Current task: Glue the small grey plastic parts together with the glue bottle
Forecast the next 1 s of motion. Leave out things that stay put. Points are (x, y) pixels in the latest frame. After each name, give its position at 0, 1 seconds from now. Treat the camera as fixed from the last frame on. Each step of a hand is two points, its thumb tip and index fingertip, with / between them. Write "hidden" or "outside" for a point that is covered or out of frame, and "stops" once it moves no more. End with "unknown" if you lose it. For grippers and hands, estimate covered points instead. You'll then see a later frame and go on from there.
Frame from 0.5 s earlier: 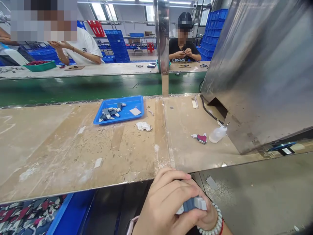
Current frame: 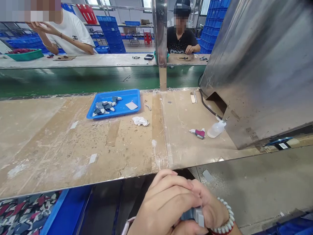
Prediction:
grey and slate-blue plastic part: (194, 215) (184, 197)
left hand: (213, 234)/(202, 207) (189, 213)/(187, 191)
right hand: (202, 227)/(184, 221) (196, 206)/(179, 207)

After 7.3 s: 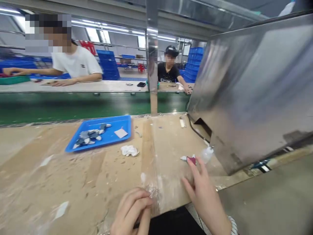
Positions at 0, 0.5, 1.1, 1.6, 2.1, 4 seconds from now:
grey plastic part with maroon panel: (190, 160) (179, 165) (178, 233) (172, 227) (165, 215) (155, 180)
translucent glue bottle: (207, 154) (207, 154) (207, 154) (207, 154) (207, 154) (196, 169)
right hand: (186, 176)/(186, 163) (184, 166)/(179, 166) outside (177, 227)/(172, 215) (172, 220)/(164, 207) (195, 174)/(196, 164)

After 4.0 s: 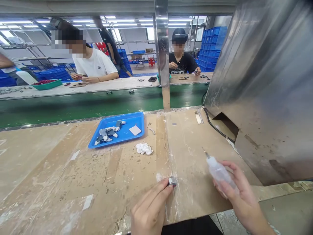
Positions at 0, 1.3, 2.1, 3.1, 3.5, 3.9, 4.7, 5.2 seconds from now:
grey plastic part with maroon panel: (172, 182) (173, 184) (175, 187) (183, 190) (183, 188) (182, 187) (180, 186) (182, 192)
translucent glue bottle: (221, 175) (205, 187) (218, 186) (218, 170) (224, 180) (219, 186) (216, 186) (226, 173)
left hand: (162, 194)/(171, 188) (165, 195)/(174, 193) (169, 199)/(178, 202) (179, 197)/(182, 197) (178, 192)/(182, 196) (177, 188)/(180, 193) (175, 186)/(177, 195) (181, 198)/(181, 191)
right hand: (218, 179)/(218, 166) (197, 183)/(198, 183) (214, 177)/(210, 177) (204, 175)/(209, 161) (210, 175)/(208, 174) (201, 181)/(201, 177) (200, 184)/(198, 178) (217, 176)/(221, 169)

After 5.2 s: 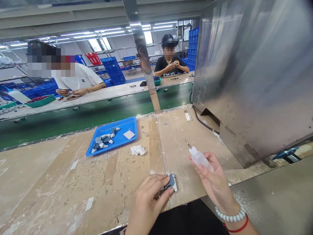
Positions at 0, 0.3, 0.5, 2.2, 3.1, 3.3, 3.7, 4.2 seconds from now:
grey plastic part with maroon panel: (171, 183) (167, 181) (164, 181) outside outside outside (163, 182) (166, 177)
translucent glue bottle: (201, 160) (198, 154) (197, 156) (193, 159) stops
left hand: (171, 189)/(171, 183) (164, 186)/(168, 178) (160, 187)/(164, 180) outside outside outside/(196, 234) (172, 182)/(174, 182) (170, 177)/(174, 177)
right hand: (198, 165)/(205, 159) (196, 159)/(203, 147) (192, 161)/(200, 147) unknown

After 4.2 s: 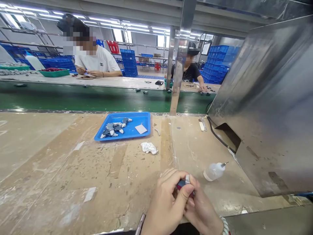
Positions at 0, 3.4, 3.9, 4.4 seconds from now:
grey plastic part with maroon panel: (184, 185) (210, 224) (210, 225) (196, 208)
left hand: (197, 187)/(193, 188) outside/(218, 221) outside/(221, 222) (214, 214)/(202, 201)

